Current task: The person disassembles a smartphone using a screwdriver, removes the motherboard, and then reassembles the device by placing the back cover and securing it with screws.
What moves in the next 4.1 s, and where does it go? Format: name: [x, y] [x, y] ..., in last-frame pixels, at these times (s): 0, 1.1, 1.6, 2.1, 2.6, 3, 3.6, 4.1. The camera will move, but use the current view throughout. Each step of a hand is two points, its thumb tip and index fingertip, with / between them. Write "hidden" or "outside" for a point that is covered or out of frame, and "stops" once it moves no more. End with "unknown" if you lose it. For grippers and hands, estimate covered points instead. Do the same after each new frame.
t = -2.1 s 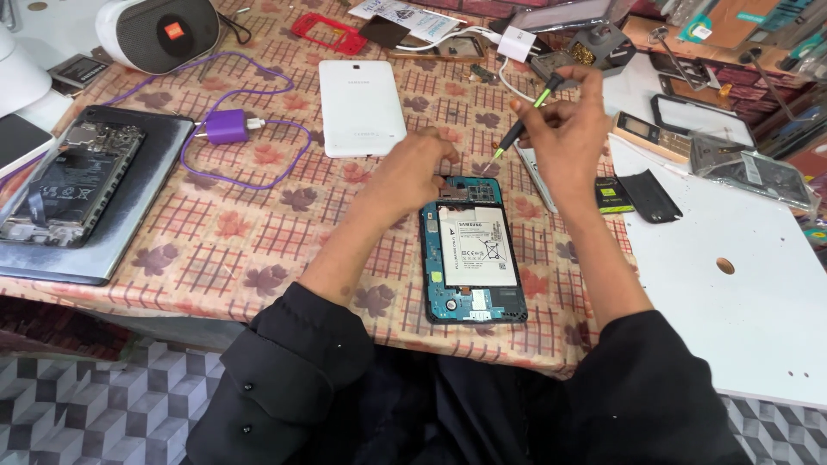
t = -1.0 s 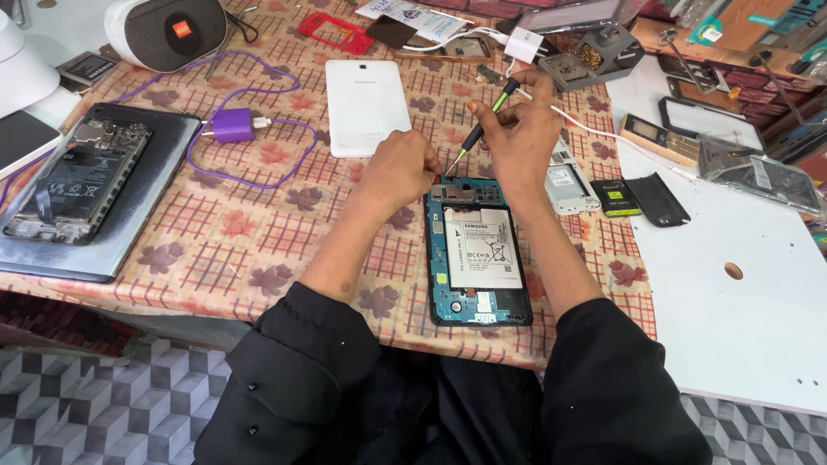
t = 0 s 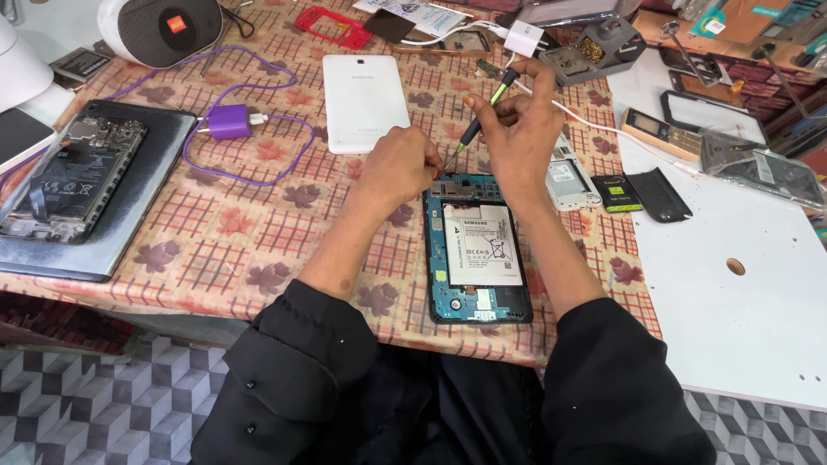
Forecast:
black and green screwdriver: [482, 116] [465, 125] [461, 121] [487, 123] [590, 224] [570, 232] [510, 298] [492, 315]
left hand: [431, 170]/[443, 166] [433, 171]/[442, 166] [433, 171]/[440, 165] [434, 170]/[441, 170] [434, 172]/[437, 173] [453, 170]/[450, 170] [440, 313]/[519, 220] [449, 323]/[525, 234]
right hand: [472, 92]/[513, 58] [462, 118]/[492, 75] [450, 127]/[483, 76] [482, 113]/[522, 68] [561, 231]/[560, 222] [554, 237]/[557, 226] [510, 307]/[511, 290] [494, 331]/[490, 306]

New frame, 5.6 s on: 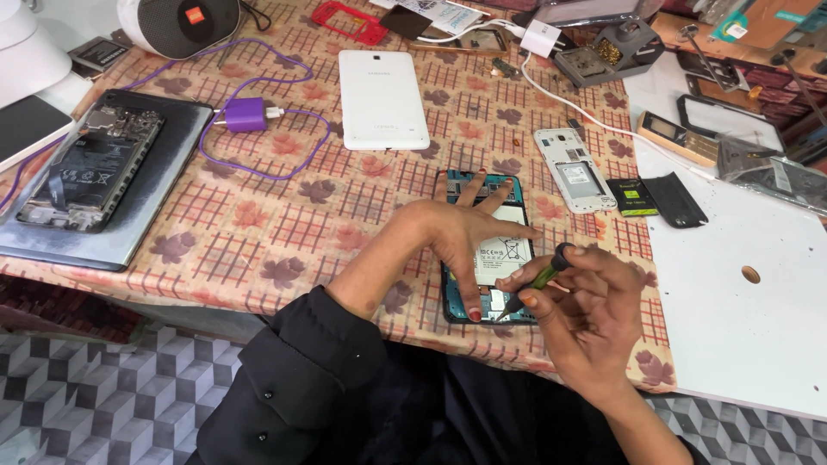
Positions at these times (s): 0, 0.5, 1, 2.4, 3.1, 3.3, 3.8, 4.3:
right hand: [533, 295]/[572, 249] [531, 289]/[571, 243] [530, 292]/[569, 247] [524, 306]/[553, 269] [524, 301]/[574, 260] [527, 288]/[580, 244] [504, 297]/[549, 247] [528, 293]/[575, 260]

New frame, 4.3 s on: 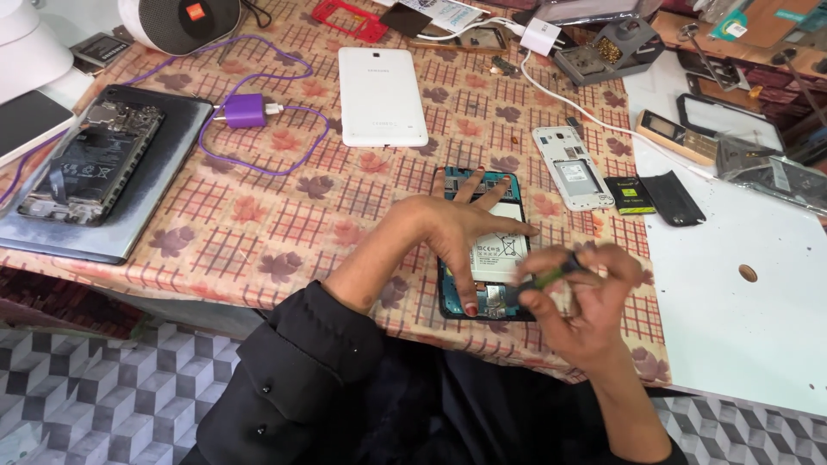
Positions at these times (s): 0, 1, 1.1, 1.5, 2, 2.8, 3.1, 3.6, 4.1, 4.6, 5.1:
black and green screwdriver: [540, 280] [546, 269] [553, 260] [518, 271] [520, 283] [534, 318] [541, 320] [540, 328] [553, 327] [595, 331] [588, 330]
white Samsung back cover: [381, 96] [381, 96] [381, 96] [381, 96] [381, 96] [381, 96] [381, 96] [383, 97] [442, 175] [475, 239] [487, 249]
left hand: [454, 317]/[529, 231] [454, 315]/[531, 229] [454, 313]/[532, 228] [473, 171]/[476, 146] [484, 191]/[462, 181] [468, 196]/[497, 134] [470, 190]/[479, 173] [443, 138]/[408, 95] [504, 215]/[474, 168] [530, 304]/[497, 246] [518, 324]/[512, 262]
right hand: [526, 290]/[573, 258] [523, 276]/[581, 226] [550, 259]/[610, 215] [496, 334]/[487, 279] [495, 326]/[491, 306] [500, 335]/[496, 304] [495, 339]/[504, 305] [492, 337]/[507, 309] [507, 331]/[510, 310] [543, 353]/[552, 349] [533, 346]/[544, 341]

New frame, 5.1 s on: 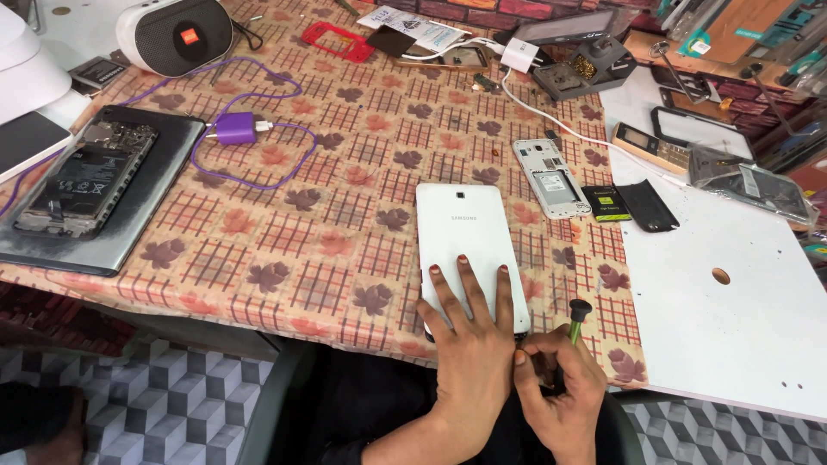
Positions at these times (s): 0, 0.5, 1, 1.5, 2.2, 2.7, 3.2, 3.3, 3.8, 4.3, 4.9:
black and green screwdriver: [574, 336] [562, 332] [570, 333] [552, 328] [543, 323] [550, 340] [549, 348] [543, 353] [511, 377] [533, 370] [481, 388]
white Samsung back cover: [470, 257] [468, 258] [468, 262] [468, 263] [467, 263] [469, 276] [467, 274] [464, 275] [462, 284] [469, 280] [428, 301]
opened Samsung tablet body: [472, 262] [472, 262] [468, 264] [468, 264] [467, 266] [468, 278] [466, 276] [463, 277] [462, 286] [468, 282] [427, 302]
left hand: [507, 332]/[498, 270] [477, 346]/[481, 292] [455, 350]/[462, 299] [461, 338]/[459, 300] [485, 193]/[468, 178] [483, 186]/[454, 188] [491, 179]/[470, 195] [493, 182]/[469, 200] [512, 203]/[471, 216] [504, 196]/[470, 205] [437, 238]/[418, 199]
right hand: [521, 352]/[532, 348] [516, 345]/[524, 301] [524, 344]/[522, 314] [519, 349]/[522, 337] [522, 338]/[523, 332] [525, 350]/[523, 352] [487, 359]/[514, 353] [473, 359]/[506, 345] [476, 360]/[485, 335] [506, 347]/[506, 329] [481, 362]/[466, 338]

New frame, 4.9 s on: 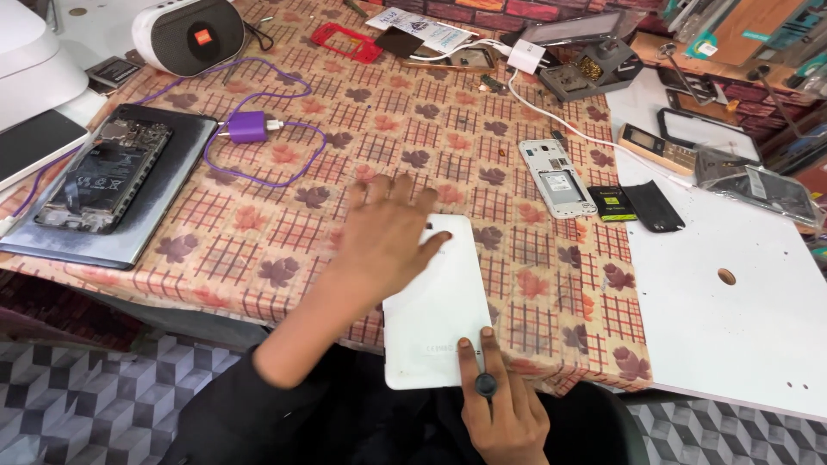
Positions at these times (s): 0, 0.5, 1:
black and green screwdriver: [486, 386] [465, 426] [509, 360]
white Samsung back cover: [434, 298] [410, 315] [404, 258]
opened Samsung tablet body: [434, 300] [410, 317] [404, 260]
left hand: [443, 237]/[424, 199] [405, 432]/[422, 385] [391, 327]/[409, 292]
right hand: [486, 360]/[471, 336] [452, 384]/[448, 362] [435, 364]/[464, 318]

